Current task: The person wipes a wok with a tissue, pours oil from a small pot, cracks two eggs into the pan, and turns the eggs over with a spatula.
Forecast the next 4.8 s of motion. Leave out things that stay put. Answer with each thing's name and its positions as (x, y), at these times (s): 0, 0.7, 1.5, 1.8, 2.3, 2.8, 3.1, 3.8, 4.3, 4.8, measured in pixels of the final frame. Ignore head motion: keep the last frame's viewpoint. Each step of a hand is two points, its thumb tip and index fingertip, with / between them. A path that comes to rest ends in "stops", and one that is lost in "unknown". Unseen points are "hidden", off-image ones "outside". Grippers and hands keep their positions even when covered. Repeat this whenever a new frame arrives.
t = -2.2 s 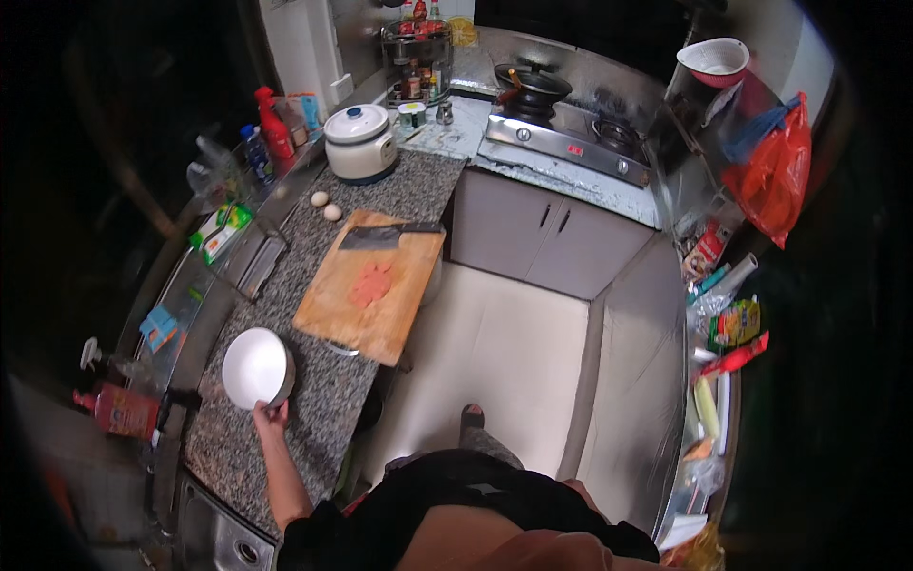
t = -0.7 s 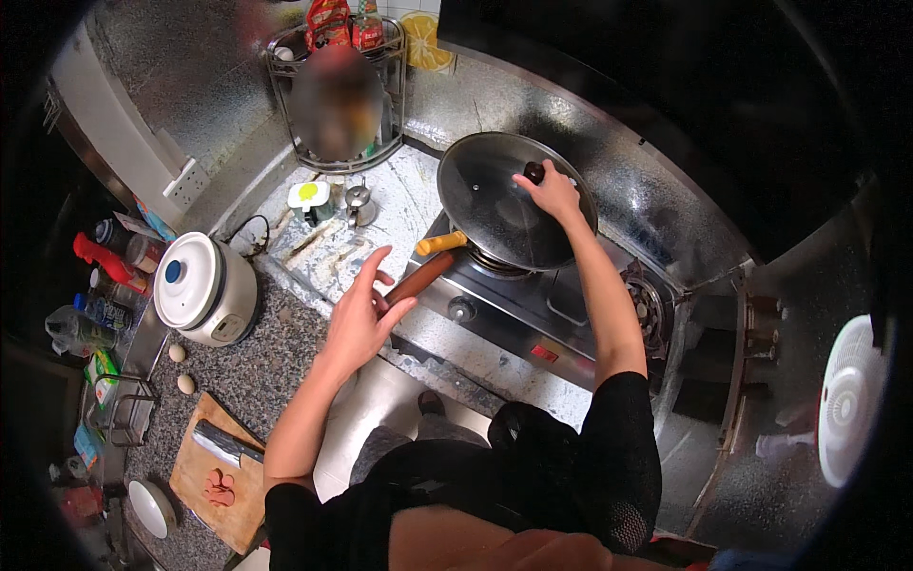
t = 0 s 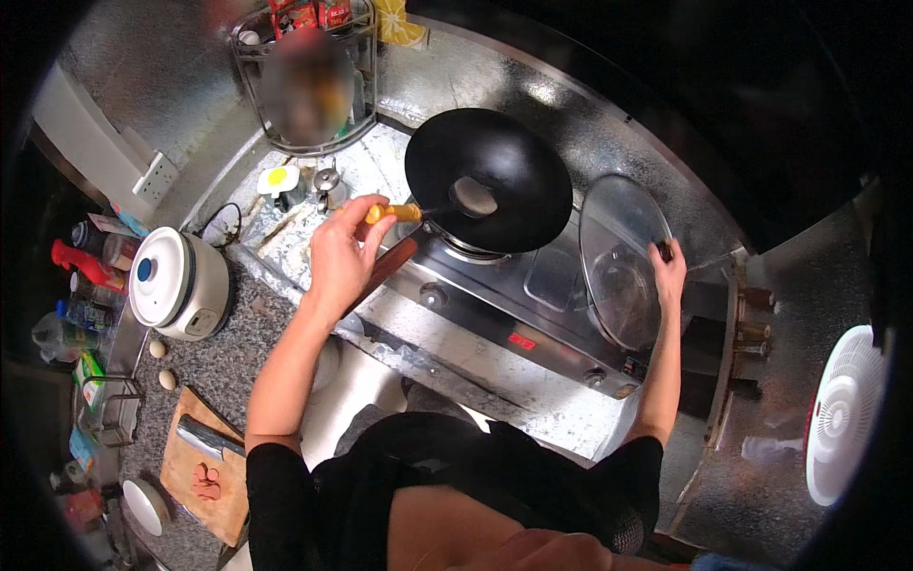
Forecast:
glass wok lid: (625, 261) (627, 303) stops
metal spatula with yellow handle: (428, 210) (481, 235) (488, 236) (489, 234) (204, 389) (200, 411) (205, 406) (200, 421) stops
left hand: (390, 221)/(384, 205) (482, 279)/(464, 264) (450, 370)/(440, 349) (346, 428)/(338, 424) (302, 513)/(301, 514) (312, 528)/(317, 527) (354, 528)/(358, 528) (419, 527)/(424, 524) (354, 548)/(357, 545) (353, 528)/(353, 524)
right hand: (652, 246)/(662, 244) (642, 292)/(651, 295) (575, 281)/(541, 280) (500, 241)/(497, 250) (255, 404)/(243, 390) (233, 391)/(219, 385) (238, 380)/(223, 374) (257, 537)/(253, 538) (409, 426)/(414, 426) (441, 309)/(454, 310)

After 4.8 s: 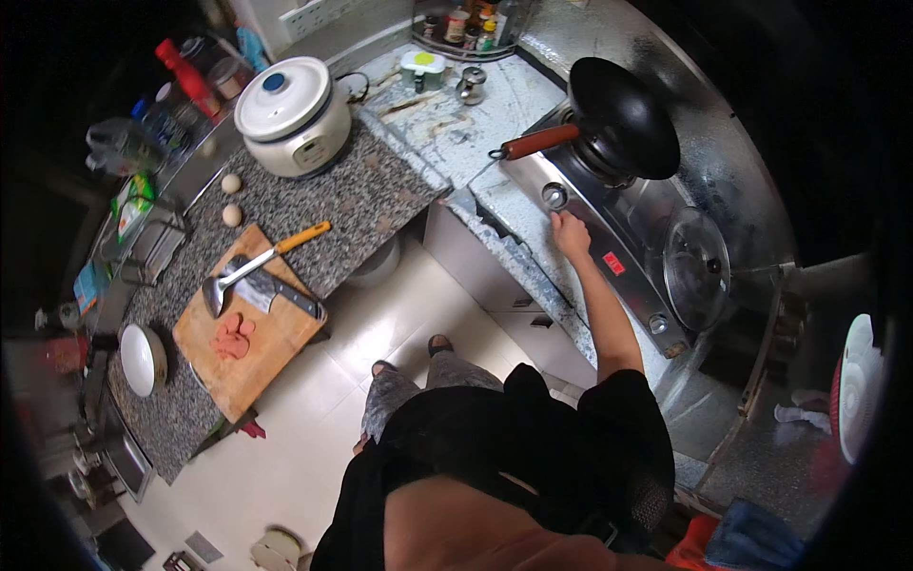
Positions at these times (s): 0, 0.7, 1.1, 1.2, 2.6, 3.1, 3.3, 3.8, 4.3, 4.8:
left hand: (373, 431)/(372, 428) (364, 382)/(364, 379) (367, 376)/(367, 371) (367, 372)/(368, 367) (517, 156)/(522, 139) (524, 150)/(523, 131) (529, 143)/(524, 125) (477, 199)/(467, 176) (468, 339)/(474, 330) (497, 315)/(506, 307)
right hand: (552, 215)/(559, 222) (555, 208)/(557, 209) (556, 212)/(556, 215) (555, 212)/(555, 215) (539, 218)/(537, 220) (541, 211)/(541, 214) (540, 207)/(541, 210) (484, 280)/(487, 281) unknown

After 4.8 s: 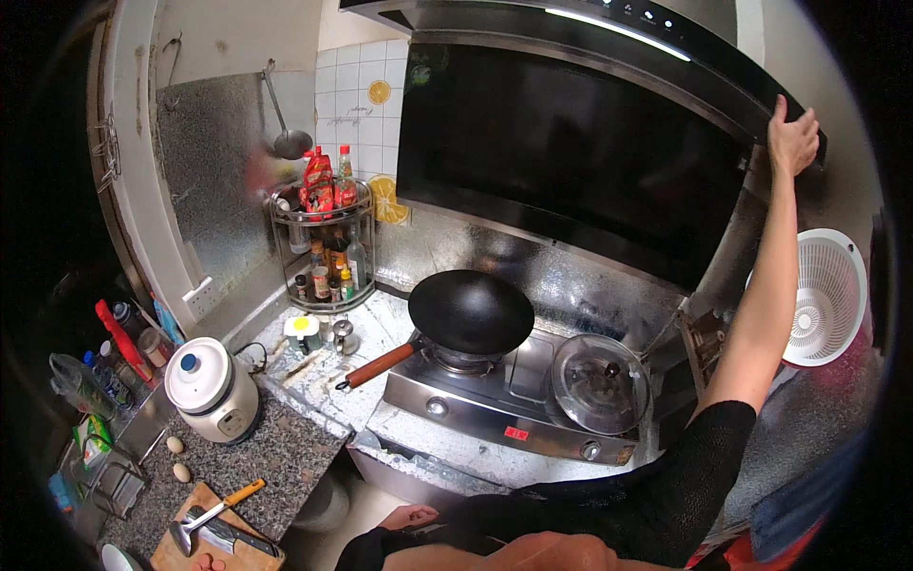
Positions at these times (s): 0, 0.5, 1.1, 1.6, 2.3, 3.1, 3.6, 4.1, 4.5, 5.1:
left hand: (429, 522)/(436, 513) (419, 560)/(415, 550) outside unknown
right hand: (779, 94)/(812, 108) (286, 306)/(265, 284) unknown

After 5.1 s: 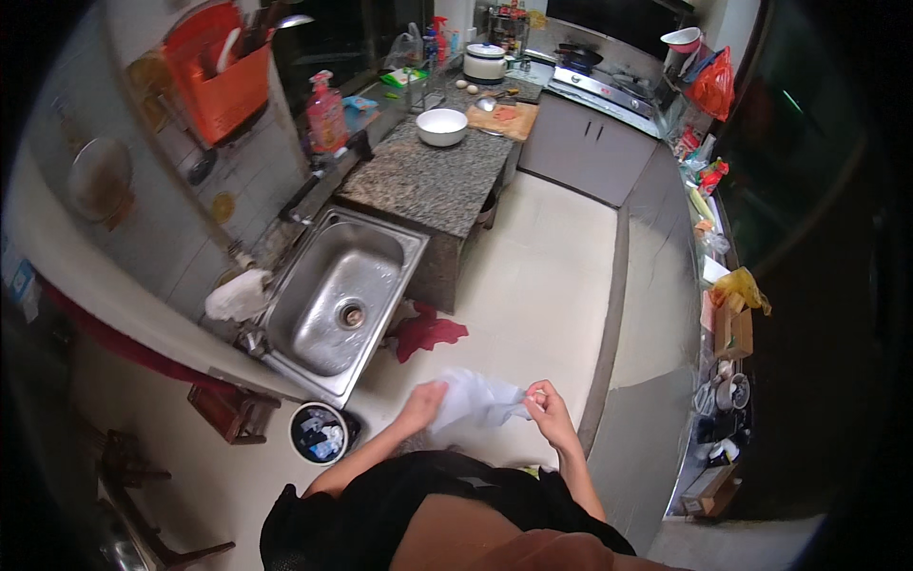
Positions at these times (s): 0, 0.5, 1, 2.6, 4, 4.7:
white tissue: (478, 400) (567, 267) (607, 193) (588, 71) (589, 78) (589, 68)
left hand: (445, 387)/(444, 398) (564, 268)/(568, 274) (606, 191)/(608, 196) (552, 62)/(550, 60) stops
right hand: (524, 401)/(527, 396) (570, 252)/(572, 251) (610, 201)/(613, 195) (590, 67)/(587, 67) (592, 77)/(589, 77) (587, 64)/(587, 63)

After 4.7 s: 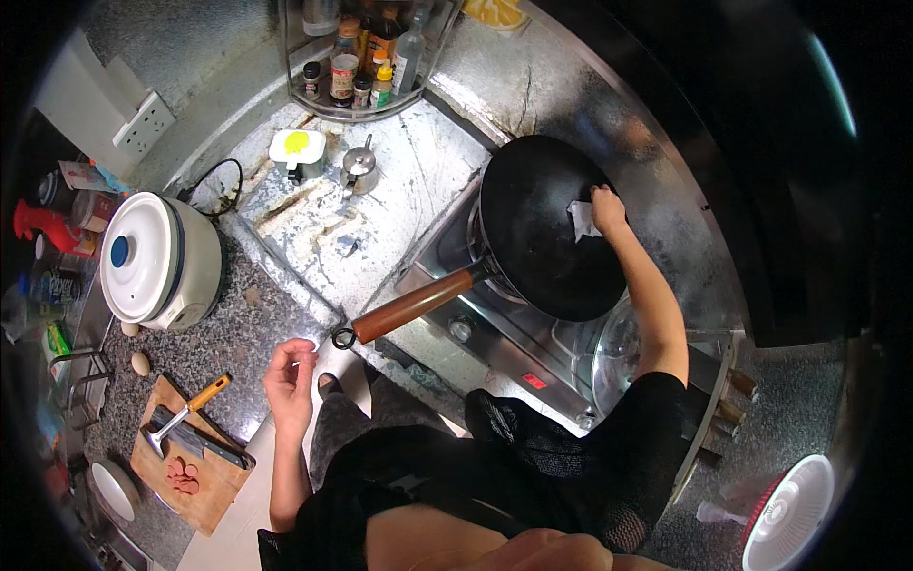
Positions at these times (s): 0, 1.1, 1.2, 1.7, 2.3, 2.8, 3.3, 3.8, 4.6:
white tissue: (583, 220) (527, 262) (523, 224) (529, 273) (313, 421) (239, 317) hidden hidden (242, 322)
small steel oil pot: (359, 168) (359, 168) (359, 168) (359, 168) (359, 168) (359, 168) (359, 168) (349, 145) (533, 163)
left hand: (310, 354)/(311, 348) (314, 367)/(316, 361) (316, 369)/(318, 363) (291, 392)/(291, 386) (336, 415)/(329, 388) (247, 315)/(237, 297) (345, 179)/(349, 187) (336, 164)/(334, 182) (525, 142)/(494, 156)
right hand: (587, 205)/(590, 203) (535, 269)/(530, 264) (545, 218)/(541, 211) (542, 270)/(531, 267) (361, 401)/(354, 397) (386, 408)/(382, 394) (441, 426)/(443, 417) (429, 435)/(433, 426) (424, 412)/(429, 403)

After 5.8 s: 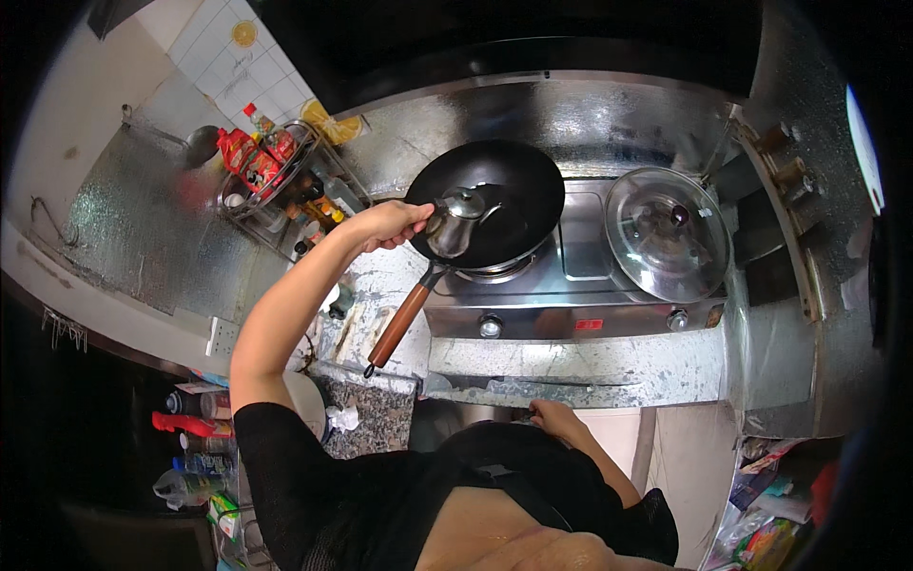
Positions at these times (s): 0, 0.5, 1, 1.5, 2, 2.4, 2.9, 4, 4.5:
small steel oil pot: (455, 221) (387, 206) (443, 165) (462, 190) (397, 217) (389, 204) (350, 270) (332, 293) (332, 293)
left hand: (434, 205)/(415, 230) (368, 193)/(356, 215) (432, 147)/(417, 168) (451, 170)/(431, 192) (386, 196)/(366, 219) (362, 202)/(355, 226) (333, 294)/(341, 310) (366, 325)/(381, 321) (422, 311)/(423, 310)
right hand: (533, 419)/(534, 409) (528, 421)/(530, 411) (540, 423)/(543, 414) (535, 426)/(537, 416) (525, 427)/(527, 416) (525, 430)/(527, 419) (517, 435)/(517, 425) stops

